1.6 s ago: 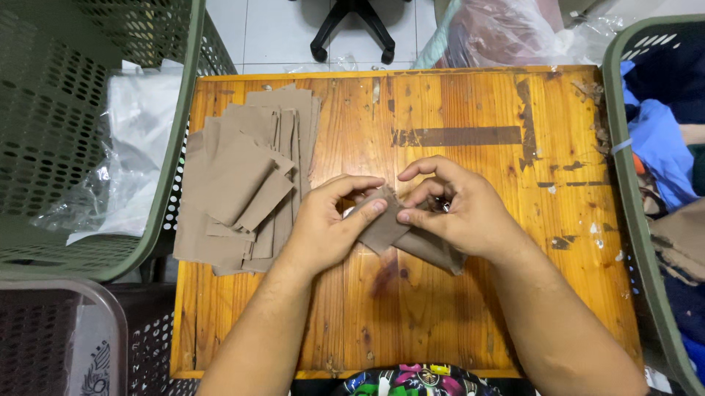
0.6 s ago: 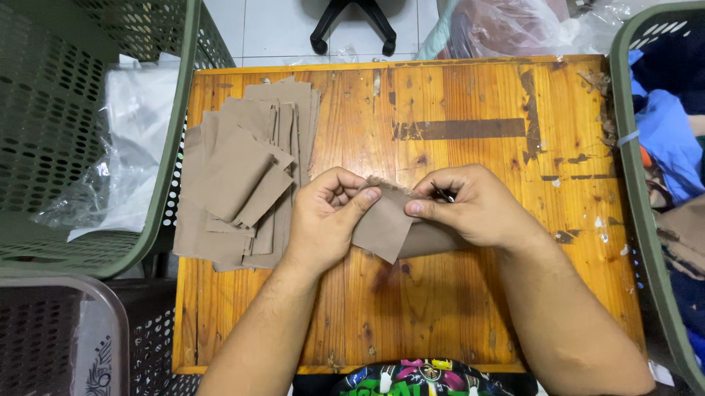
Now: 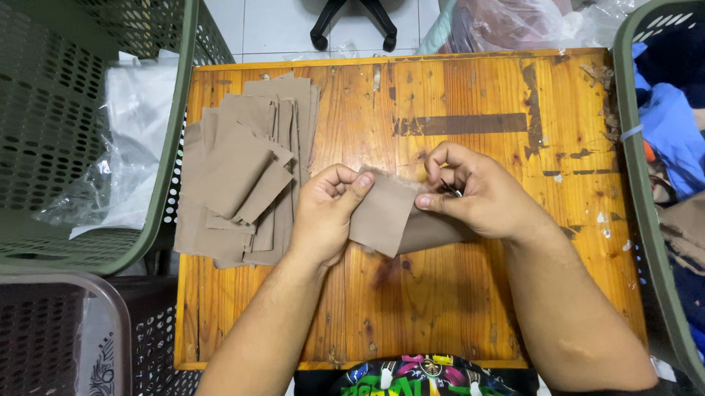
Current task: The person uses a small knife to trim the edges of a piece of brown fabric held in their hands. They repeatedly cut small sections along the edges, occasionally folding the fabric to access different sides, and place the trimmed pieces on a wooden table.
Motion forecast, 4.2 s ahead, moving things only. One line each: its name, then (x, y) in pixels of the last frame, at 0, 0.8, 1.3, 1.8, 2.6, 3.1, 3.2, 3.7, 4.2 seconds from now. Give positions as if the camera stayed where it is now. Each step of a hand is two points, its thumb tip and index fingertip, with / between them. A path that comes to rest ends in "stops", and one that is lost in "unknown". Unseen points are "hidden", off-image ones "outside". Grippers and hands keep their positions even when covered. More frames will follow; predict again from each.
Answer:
brown fabric piece: (394, 216) (394, 208) (391, 210) (392, 213) (394, 211) (397, 214) (395, 214) (396, 190) (394, 211)
black thread snips: (449, 190) (452, 184) (447, 180) (445, 185) (452, 184) (451, 192) (452, 193) (470, 184) (456, 201)
left hand: (367, 176)/(365, 186) (383, 190)/(371, 171) (373, 192)/(366, 184) (386, 192)/(375, 167) (388, 197)/(386, 179) (386, 200)/(388, 171) (381, 195)/(381, 168) (350, 177)/(336, 147) (356, 186)/(370, 183)
right hand: (417, 204)/(424, 179) (404, 199)/(413, 185) (403, 196)/(414, 187) (399, 196)/(410, 187) (403, 197)/(416, 175) (408, 202)/(407, 191) (410, 201)/(410, 188) (419, 185)/(426, 169) (410, 212)/(411, 198)

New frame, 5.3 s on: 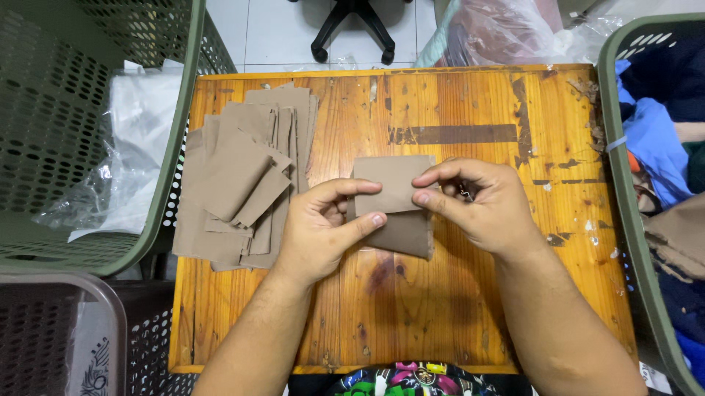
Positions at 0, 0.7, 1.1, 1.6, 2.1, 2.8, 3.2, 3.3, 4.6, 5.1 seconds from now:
brown fabric piece: (393, 204) (400, 213) (396, 224) (399, 224) (396, 229) (392, 226) (392, 222) (391, 222) (400, 187) (402, 182)
black thread snips: (463, 192) (450, 204) (452, 202) (457, 195) (461, 196) (452, 198) (462, 192) (462, 189) (459, 180) (462, 170)
left hand: (383, 219)/(376, 185) (397, 218)/(402, 198) (385, 209)/(392, 195) (391, 210)/(397, 200) (377, 198)/(383, 209) (372, 202)/(367, 181) (356, 196)/(342, 175) (360, 198)/(345, 178) (401, 219)/(413, 220) (380, 196)/(396, 194)
right hand: (415, 198)/(421, 181) (399, 221)/(405, 173) (400, 214)/(401, 174) (408, 204)/(408, 183) (408, 212)/(411, 181) (413, 198)/(418, 197) (424, 186)/(428, 189) (425, 185)/(428, 187) (417, 169)/(412, 170) (420, 171)/(423, 147)

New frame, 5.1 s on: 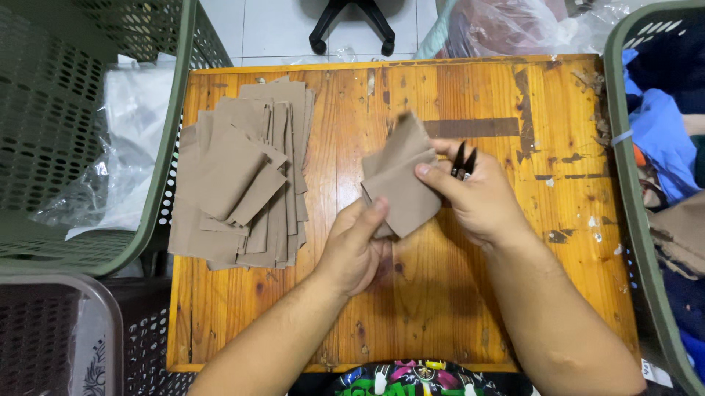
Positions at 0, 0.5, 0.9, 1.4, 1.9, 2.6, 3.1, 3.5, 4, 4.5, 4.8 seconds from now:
brown fabric piece: (400, 180) (386, 170) (405, 169) (408, 167) (409, 165) (403, 165) (385, 164) (371, 157) (366, 154) (368, 152) (373, 155)
black thread snips: (462, 167) (459, 167) (473, 164) (478, 162) (477, 163) (468, 162) (471, 154) (398, 222) (371, 205) (378, 213) (379, 211)
left hand: (377, 195)/(394, 193) (372, 198)/(362, 159) (382, 208)/(369, 189) (379, 199)/(378, 189) (373, 196)/(376, 193) (394, 205)/(367, 175) (373, 198)/(361, 170) (360, 194)/(346, 157) (354, 194)/(339, 150) (353, 200)/(348, 158) (358, 199)/(354, 160)
right hand: (418, 169)/(422, 144) (424, 168)/(430, 146) (431, 155)/(440, 131) (439, 150)/(445, 128) (435, 148)/(443, 127) (430, 153)/(434, 135) (468, 139)/(447, 137) (390, 205)/(382, 207) (381, 204)/(370, 220) (380, 202)/(378, 229) (380, 200)/(377, 229)

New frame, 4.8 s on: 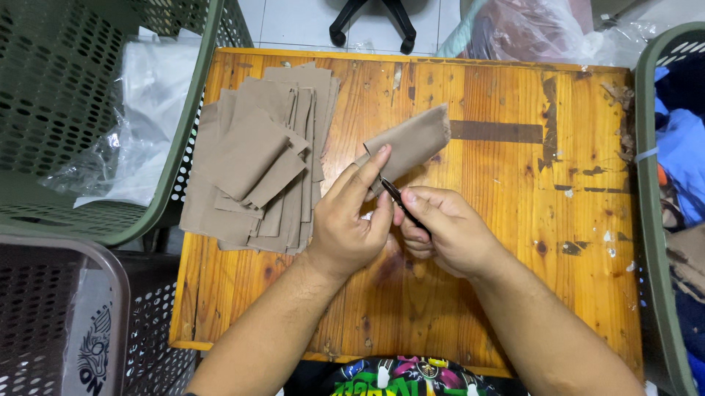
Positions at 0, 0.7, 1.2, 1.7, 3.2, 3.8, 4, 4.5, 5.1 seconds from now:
brown fabric piece: (407, 146) (405, 148) (412, 156) (413, 156) (399, 147) (432, 181) (420, 186) (411, 187) (431, 179)
black thread snips: (403, 205) (401, 205) (406, 214) (403, 212) (495, 155) (495, 161) (478, 168) (493, 161) (520, 155)
left hand: (385, 190)/(388, 150) (383, 192)/(384, 152) (387, 200)/(384, 160) (386, 199)/(387, 161) (379, 190)/(359, 141) (423, 215)/(417, 181) (419, 204)/(421, 188) (406, 198)/(410, 171) (410, 202)/(414, 185)
right hand: (406, 193)/(400, 222) (404, 195)/(398, 224) (409, 198)/(400, 236) (407, 201)/(397, 235) (508, 162)/(470, 160) (461, 154)/(471, 151) (445, 164)/(456, 158) (454, 169)/(463, 144) (475, 150)/(496, 146)

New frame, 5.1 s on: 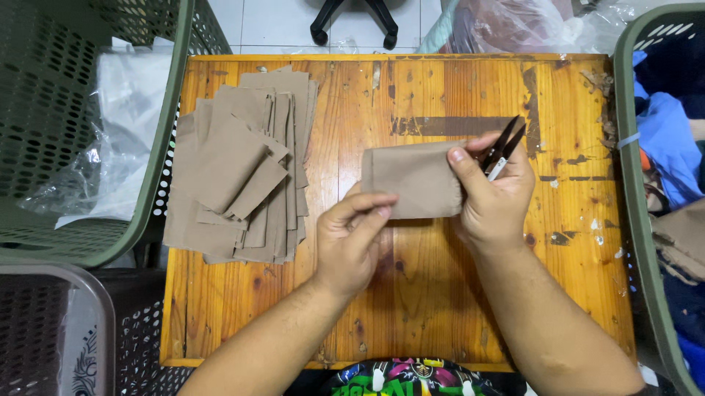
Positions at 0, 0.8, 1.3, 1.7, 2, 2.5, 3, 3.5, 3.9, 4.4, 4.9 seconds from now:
brown fabric piece: (411, 181) (405, 191) (390, 181) (390, 185) (386, 177) (384, 180) (383, 181) (380, 175) (379, 180) (372, 183) (370, 188)
black thread snips: (499, 152) (473, 154) (482, 163) (456, 188) (455, 181) (467, 174) (480, 170) (458, 166) (457, 168) (453, 168) (440, 178)
left hand: (390, 207)/(393, 189) (395, 201)/(398, 186) (368, 191)/(371, 156) (377, 199)/(383, 162) (372, 200)/(385, 167) (387, 205)/(388, 181) (379, 206)/(375, 176) (360, 193)/(332, 152) (363, 196)/(330, 153) (367, 191)/(309, 143) (373, 194)/(327, 150)
right hand: (454, 149)/(475, 144) (431, 160)/(449, 150) (435, 182)/(452, 149) (420, 206)/(416, 187) (416, 195)/(414, 185) (418, 185)/(430, 180) (419, 188)/(447, 178) (413, 184)/(423, 165) (414, 182)/(419, 170) (412, 181)/(419, 173) (399, 196)/(412, 179)

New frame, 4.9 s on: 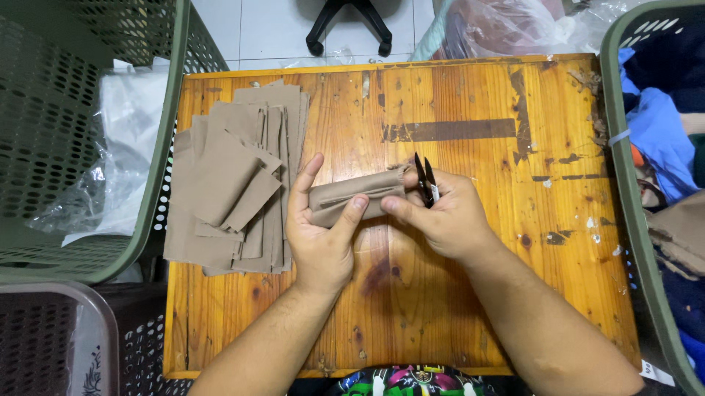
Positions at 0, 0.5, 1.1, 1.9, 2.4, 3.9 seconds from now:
brown fabric piece: (359, 196) (370, 200) (379, 189) (370, 193) (321, 186) (331, 200)
black thread snips: (427, 184) (438, 177) (451, 171) (428, 179) (401, 189) (421, 202)
left hand: (361, 202)/(315, 161) (366, 205)/(346, 186) (368, 201)/(334, 167) (392, 203)/(384, 187) (339, 186)/(330, 177) (363, 204)/(353, 190)
right hand: (388, 203)/(401, 186) (408, 181)/(406, 188) (407, 172)/(415, 170) (393, 184)/(400, 181) (412, 191)/(383, 186) (377, 206)/(383, 202)

